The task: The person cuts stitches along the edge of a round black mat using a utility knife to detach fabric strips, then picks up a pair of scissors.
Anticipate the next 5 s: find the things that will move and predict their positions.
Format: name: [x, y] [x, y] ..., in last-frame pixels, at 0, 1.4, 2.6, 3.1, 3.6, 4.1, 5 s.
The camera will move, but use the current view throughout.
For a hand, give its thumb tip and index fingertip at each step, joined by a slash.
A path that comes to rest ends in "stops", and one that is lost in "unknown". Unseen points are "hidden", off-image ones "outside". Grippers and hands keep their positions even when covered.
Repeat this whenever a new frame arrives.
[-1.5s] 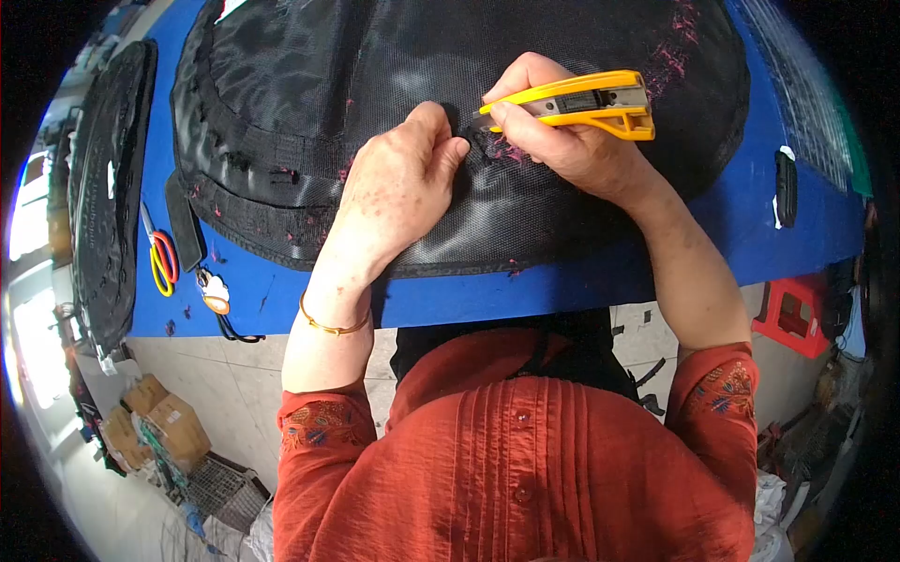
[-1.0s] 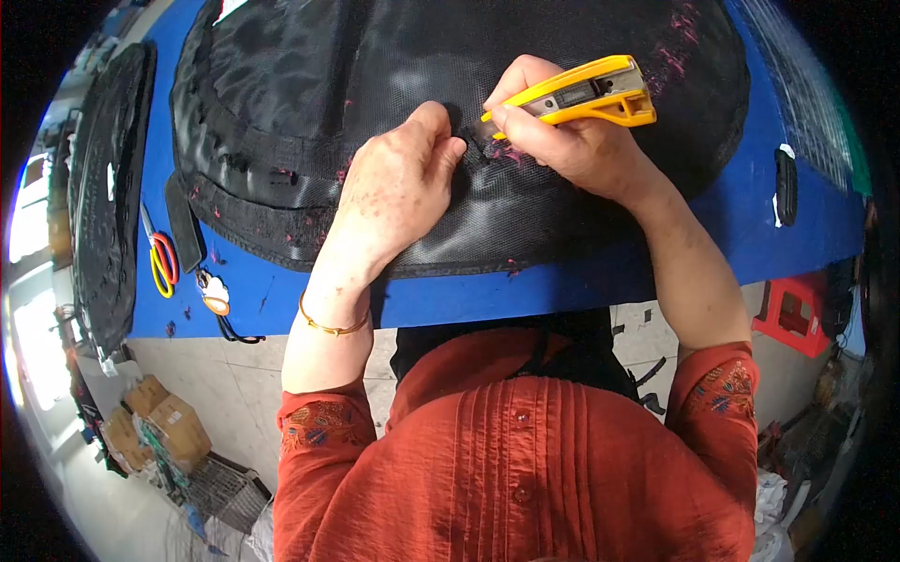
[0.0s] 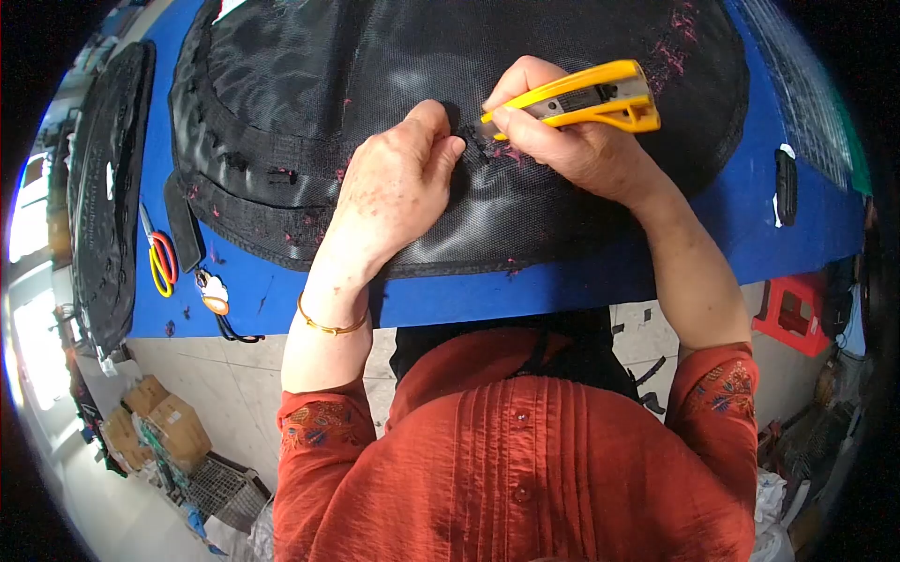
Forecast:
yellow utility knife: [579, 100] [584, 103] [573, 102] [568, 95] [575, 85] [578, 86] [587, 82]
left hand: [459, 139]/[441, 141] [468, 158]/[446, 146] [465, 161]/[440, 146] [465, 161]/[433, 149] [470, 156]/[433, 152] [458, 154]/[429, 146] [458, 162]/[436, 157]
right hand: [508, 124]/[497, 116] [509, 142]/[512, 132] [502, 115]/[491, 105] [497, 100]/[487, 79] [504, 84]/[498, 68] [512, 85]/[510, 68] [526, 77]/[521, 64]

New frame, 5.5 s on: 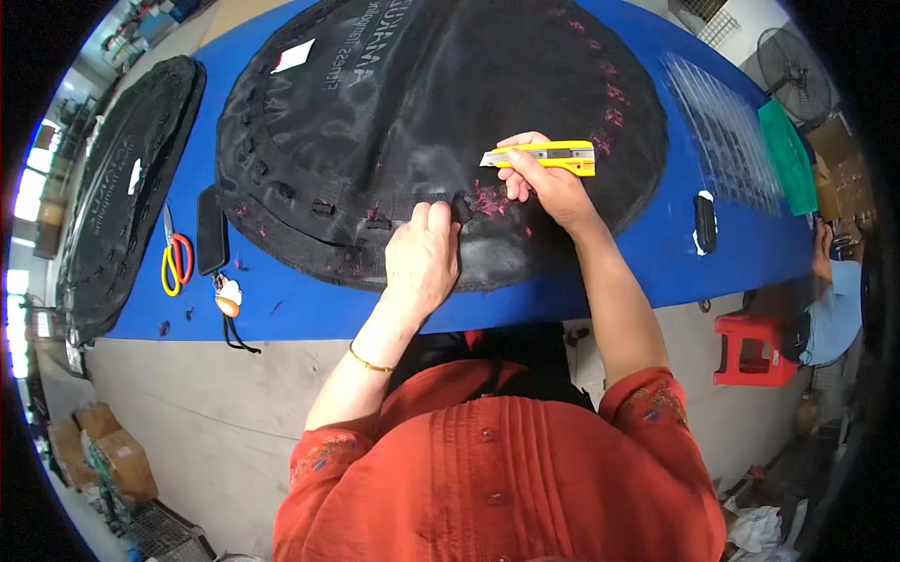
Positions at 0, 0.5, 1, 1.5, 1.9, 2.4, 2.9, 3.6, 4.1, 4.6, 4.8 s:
yellow utility knife: [543, 156] [543, 160] [540, 164] [541, 166] [539, 168] [537, 183] [527, 185] stops
left hand: [454, 228]/[443, 212] [456, 235]/[444, 214] [461, 230]/[452, 201] [453, 218]/[452, 199] [449, 208]/[437, 201] stops
right hand: [511, 150]/[501, 147] [511, 156]/[501, 150] [499, 165]/[497, 156] [505, 165]/[498, 159] [502, 166]/[497, 159] [499, 183]/[491, 175] [488, 209]/[477, 183] [481, 192]/[478, 180] [481, 202]/[471, 190] [486, 202]/[481, 196] [487, 201]/[486, 199]

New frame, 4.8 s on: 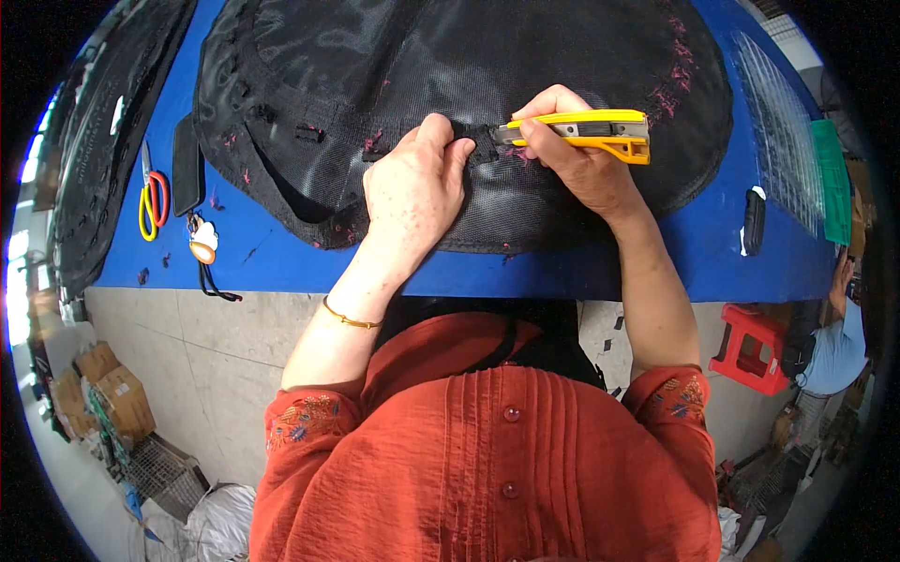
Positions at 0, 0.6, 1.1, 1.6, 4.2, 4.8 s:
right hand: [524, 142]/[523, 140] [526, 151]/[522, 120] [526, 161]/[516, 133] [518, 150]/[507, 125] [518, 143]/[513, 133] [525, 144]/[529, 146]

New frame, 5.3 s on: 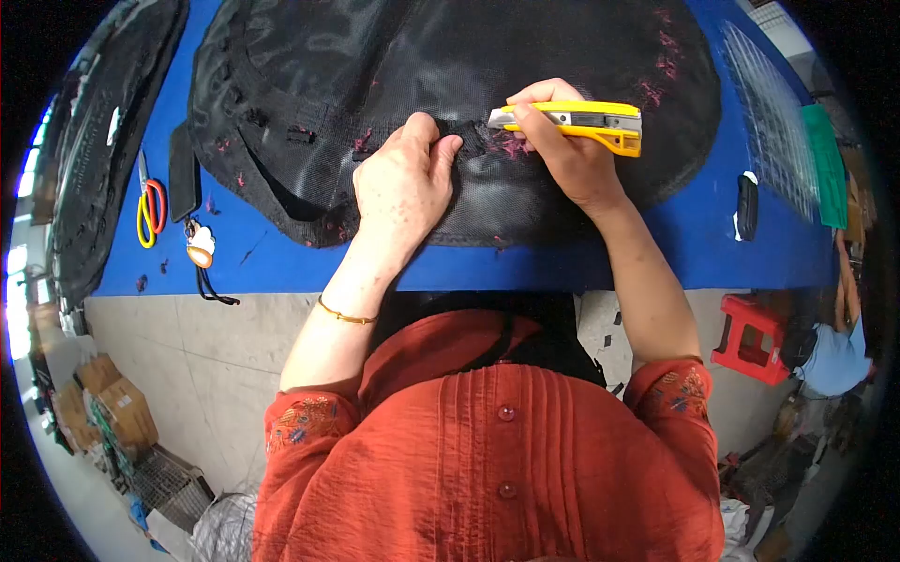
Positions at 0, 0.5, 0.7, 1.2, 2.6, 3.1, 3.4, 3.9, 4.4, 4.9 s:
right hand: [516, 123]/[510, 112] [529, 89]/[534, 86] [527, 88]/[532, 88] [520, 92]/[531, 85] [524, 97]/[536, 97] [527, 97]/[534, 100] [527, 97]/[535, 97] [526, 98]/[533, 98] [524, 103]/[538, 100] [522, 102]/[541, 102]

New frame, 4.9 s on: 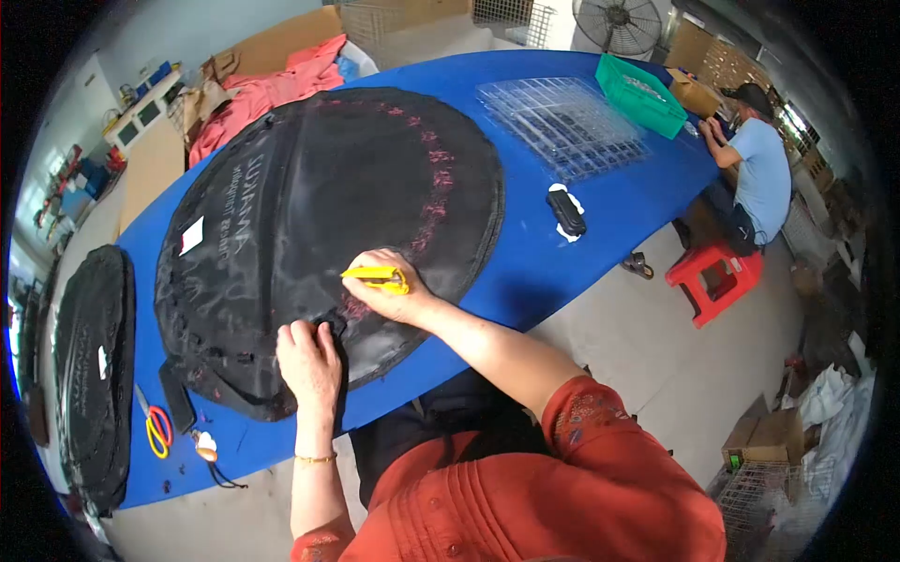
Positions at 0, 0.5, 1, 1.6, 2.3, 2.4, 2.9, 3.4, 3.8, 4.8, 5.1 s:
yellow utility knife: [377, 277] [378, 277] [381, 274] [381, 275] [382, 276] [385, 274] [356, 259] [362, 274] stops
left hand: [323, 326]/[310, 329] [365, 338]/[357, 327] [292, 459]/[304, 439] [266, 440]/[271, 412] [361, 344]/[341, 318] [358, 347]/[339, 320] [347, 349]/[332, 328] [334, 354]/[328, 336] stops
right hand: [346, 282]/[357, 275] [346, 281]/[355, 275] [348, 284]/[355, 277] [348, 286]/[355, 277] [348, 281]/[353, 270] [348, 279]/[351, 268] [331, 290]/[315, 280] [331, 291]/[326, 284] [338, 283]/[331, 290] [335, 292]/[335, 299] [337, 293]/[337, 301]

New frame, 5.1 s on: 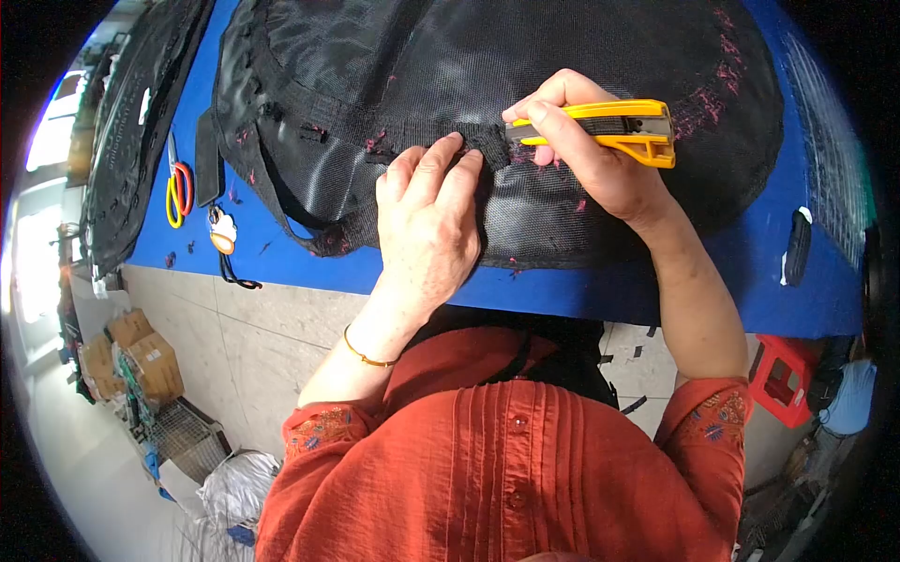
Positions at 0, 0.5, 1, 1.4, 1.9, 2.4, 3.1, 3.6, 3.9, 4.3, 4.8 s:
left hand: [465, 183]/[477, 153] [463, 184]/[475, 156] [460, 190]/[475, 150] [451, 186]/[472, 146] [444, 186]/[471, 143] [446, 186]/[471, 144] [462, 181]/[473, 143] [462, 183]/[467, 148] unknown
right hand: [537, 117]/[524, 124] [536, 118]/[523, 123] [534, 124]/[533, 120] [535, 130]/[521, 114] [528, 128]/[531, 126] [530, 127]/[541, 131] [534, 139]/[531, 123] [528, 133]/[517, 107] [525, 136]/[519, 113] [524, 139]/[530, 128] [528, 139]/[539, 138]

